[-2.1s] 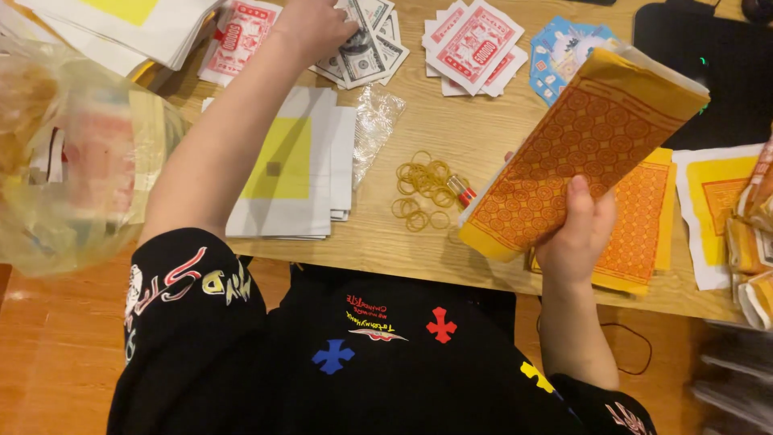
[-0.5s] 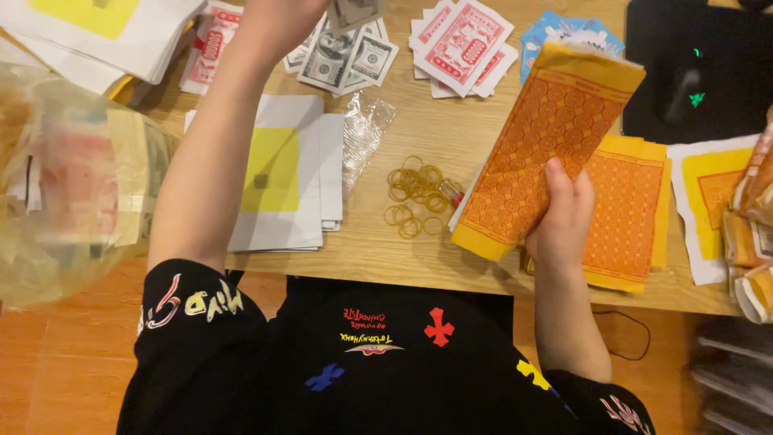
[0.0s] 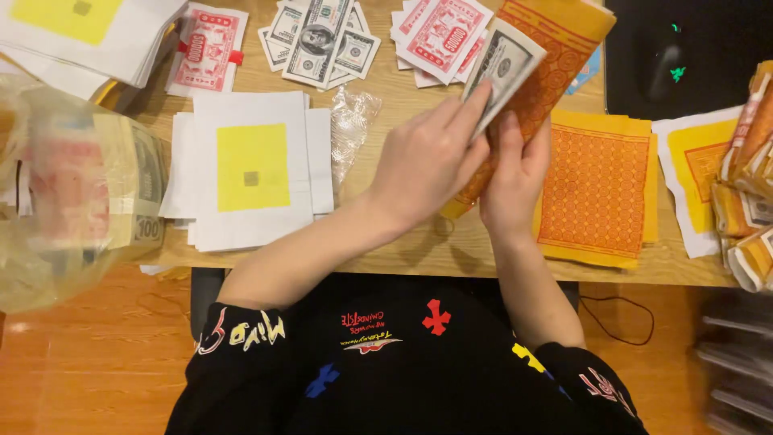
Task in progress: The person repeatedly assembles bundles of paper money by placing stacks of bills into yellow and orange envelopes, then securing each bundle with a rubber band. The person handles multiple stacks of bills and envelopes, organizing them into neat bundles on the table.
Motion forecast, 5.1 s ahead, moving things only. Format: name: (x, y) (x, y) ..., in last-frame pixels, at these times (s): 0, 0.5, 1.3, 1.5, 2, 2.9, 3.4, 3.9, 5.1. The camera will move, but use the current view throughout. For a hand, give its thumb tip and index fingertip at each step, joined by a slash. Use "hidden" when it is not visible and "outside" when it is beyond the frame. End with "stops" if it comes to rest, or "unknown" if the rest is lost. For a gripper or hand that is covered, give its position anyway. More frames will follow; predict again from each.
folded orange patterned paper bundle: (537, 91) (553, 101) (645, 111) (634, 118) (599, 100) (604, 87) (583, 90) (512, 130) (307, 137)
100-dollar paper bill: (495, 87) (536, 104) (630, 124) (621, 126) (592, 109) (579, 117) (566, 111) (501, 151) (308, 147)
red and white paper note: (446, 34) (446, 34) (452, 24) (453, 39) (543, 57) (528, 147) (532, 128) (484, 173) (304, 161)
left hand: (482, 132)/(489, 81) (514, 161)/(532, 100) (459, 37)/(459, 13) (451, 16)/(459, 13) (527, 87)/(540, 63) (532, 169)/(545, 97) (537, 175)/(539, 106) (471, 145)/(476, 136) (291, 131)/(298, 124)
right hand: (509, 116)/(521, 84) (533, 124)/(550, 93) (640, 129)/(671, 105) (632, 125)/(675, 92) (604, 104)/(630, 61) (573, 123)/(611, 76) (573, 126)/(590, 78) (510, 151)/(539, 101) (388, 169)/(389, 165)

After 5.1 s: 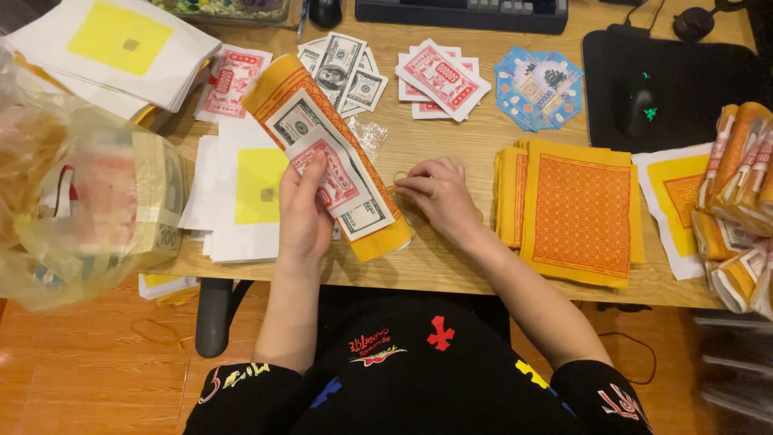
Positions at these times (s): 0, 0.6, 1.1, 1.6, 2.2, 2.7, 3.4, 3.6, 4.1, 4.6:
folded orange patterned paper bundle: (329, 157) (391, 198) (399, 207) (408, 164) (423, 134) (415, 133) (502, 110) (473, 109) (489, 125) (454, 170)
100-dollar paper bill: (329, 166) (391, 214) (397, 219) (407, 186) hidden hidden (486, 128) (464, 119) (478, 144) (450, 192)
red and white paper note: (326, 176) (389, 217) (394, 225) (402, 192) hidden hidden (466, 140) (448, 127) (459, 156) (442, 197)
yellow rubber band: (401, 180) (430, 186) (441, 207) (451, 170) (453, 175) (444, 170) hidden hidden hidden hidden
left hand: (315, 151)/(320, 146) (393, 196)/(395, 192) (404, 206)/(401, 204) (409, 177)/(400, 173) (453, 182)/(432, 171) (439, 190)/(462, 163) (445, 148)/(437, 108) (429, 143)/(414, 94) (437, 162)/(427, 121) (437, 171)/(439, 167)
right hand: (398, 191)/(398, 187) (423, 190)/(420, 184) (455, 187)/(437, 199) (428, 189)/(455, 107) (448, 155)/(496, 101) (448, 145)/(454, 133) (504, 132)/(515, 110) (505, 144)/(491, 121) (503, 153)/(501, 138) (462, 202)/(471, 199)

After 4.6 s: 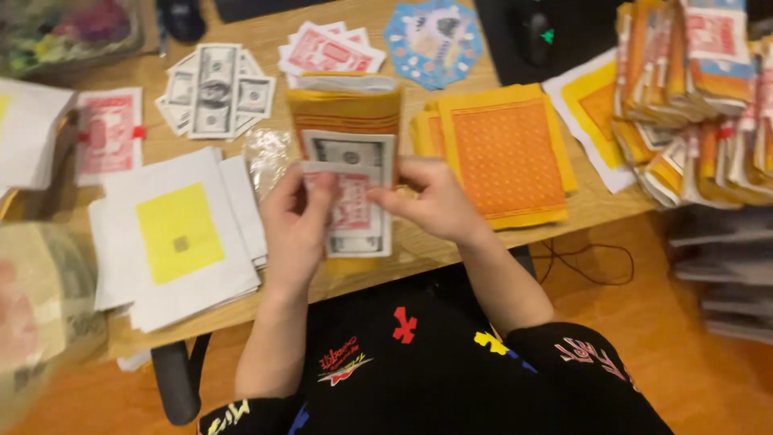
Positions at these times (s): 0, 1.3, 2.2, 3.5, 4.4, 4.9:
folded orange patterned paper bundle: (347, 167) (689, 42) hidden hidden hidden hidden
orange patterned paper sheets: (504, 157) (504, 157) (497, 157) (437, 125) (380, 147) (379, 149)
white paper sheets with yellow square: (180, 236) (180, 236) (179, 237) (380, 171) (376, 155) (376, 158)
left hand: (327, 175)/(331, 169) (310, 210)/(323, 205) (166, 234)/(112, 229) (325, 143)/(328, 141) (317, 131)/(321, 137) (311, 135)/(293, 122)
right hand: (367, 196)/(375, 190) (681, 7)/outside (521, 143)/(547, 120) (453, 137)/(463, 89) (429, 146)/(426, 95) (417, 149)/(426, 99)

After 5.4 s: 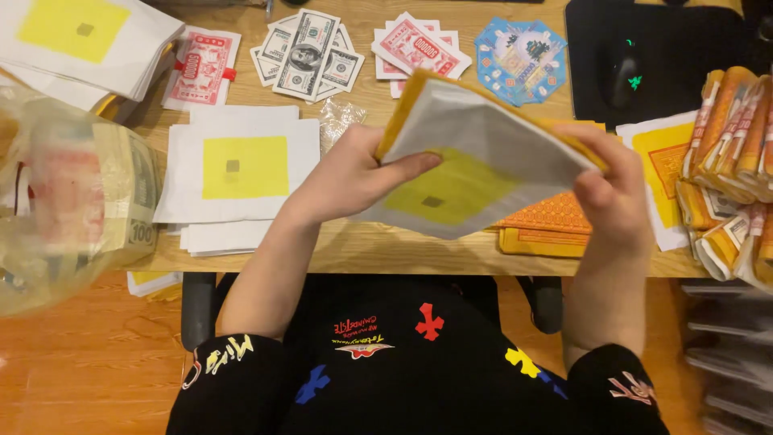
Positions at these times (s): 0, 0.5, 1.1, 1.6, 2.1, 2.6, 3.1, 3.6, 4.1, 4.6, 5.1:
orange patterned paper sheets: (483, 139) (459, 158) (457, 214) (467, 239) (427, 180) (448, 182) (440, 197) (454, 136) (410, 173) (368, 155) (379, 163)
white paper sheets with yellow square: (465, 169) (462, 201) (449, 251) (458, 285) (452, 210) (454, 246) hidden hidden hidden hidden hidden
left hand: (431, 163)/(419, 171) (398, 196)/(385, 188) (372, 202)/(403, 191) (435, 238)/(459, 223) (413, 149)/(409, 151) (423, 187)/(420, 162) (439, 198)/(438, 186) (444, 216)/(443, 206) (409, 186)/(407, 176) (367, 163)/(370, 149) (378, 167)/(380, 151)
right hand: (569, 178)/(543, 139) (529, 166)/(493, 153) (542, 194)/(510, 190) (514, 186)/(482, 192) (480, 156)/(464, 124) (472, 144)/(469, 120) (453, 145)/(452, 134) (472, 75)/(466, 72) (419, 119)/(414, 121) (532, 60)/(531, 66) (532, 34)/(561, 23)

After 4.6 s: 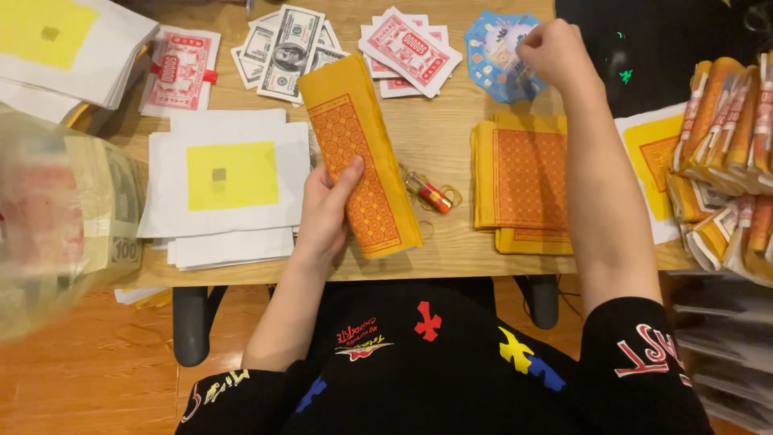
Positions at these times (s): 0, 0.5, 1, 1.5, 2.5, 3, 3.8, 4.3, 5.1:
orange patterned paper sheets: (359, 155) (371, 163) (368, 162) (356, 154) (375, 159) (506, 109) (491, 119) (484, 122) (492, 111)
blue paper banknote: (513, 54) (513, 53) (509, 50) (524, 21) (368, 164) hidden hidden hidden hidden
100-dollar paper bill: (290, 53) (290, 53) (290, 53) (290, 53) (290, 53) (290, 53) hidden hidden (459, 108)
left hand: (358, 164)/(361, 148) (370, 167)/(371, 149) (369, 166)/(370, 150) (356, 155)/(359, 142) (360, 168)/(357, 136) (436, 153)/(448, 116) unknown
right hand: (524, 49)/(523, 55) (523, 21)/(552, 9) (504, 41)/(531, 15) outside/(551, 1) (406, 205)/(375, 198) (500, 130)/(514, 105) (495, 131)/(504, 108) (491, 120)/(500, 104) (486, 122)/(488, 104)

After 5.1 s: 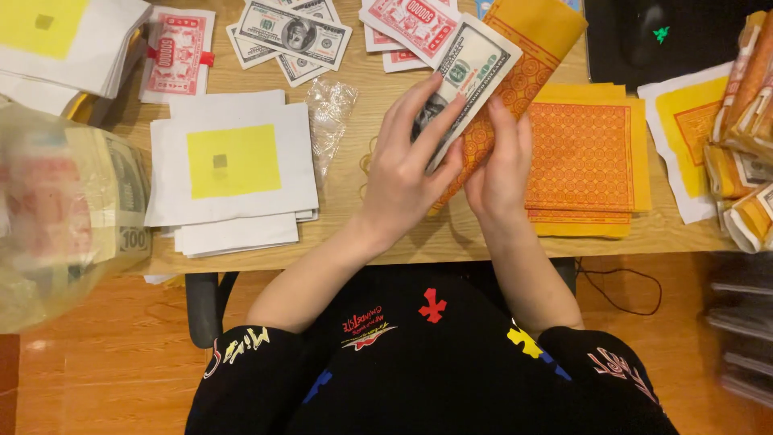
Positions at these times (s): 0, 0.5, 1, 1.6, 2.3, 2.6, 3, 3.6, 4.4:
orange patterned paper sheets: (501, 91) (539, 77) (594, 81) (576, 71) (554, 84) (564, 74) (554, 83) (469, 127) (236, 133)
100-dollar paper bill: (461, 91) (505, 97) (569, 100) (563, 92) (532, 116) (531, 112) (530, 115) (458, 166) (249, 152)
red and white paper note: (413, 17) (413, 17) (421, 19) outside (457, 65) (486, 109) (508, 116) (452, 156) (241, 158)
left hand: (457, 135)/(464, 99) (495, 151)/(498, 105) (388, 39)/(399, 20) outside/(468, 44) (466, 138)/(466, 114) (494, 128)/(508, 53) (467, 149)/(508, 64) (463, 152)/(450, 127) (229, 130)/(226, 118)
right hand: (494, 103)/(497, 83) (514, 97)/(522, 74) (596, 88)/(614, 69) (587, 74)/(600, 47) (559, 89)/(588, 47) (544, 94)/(582, 46) (536, 102)/(576, 51) (498, 130)/(520, 61) (383, 175)/(382, 167)

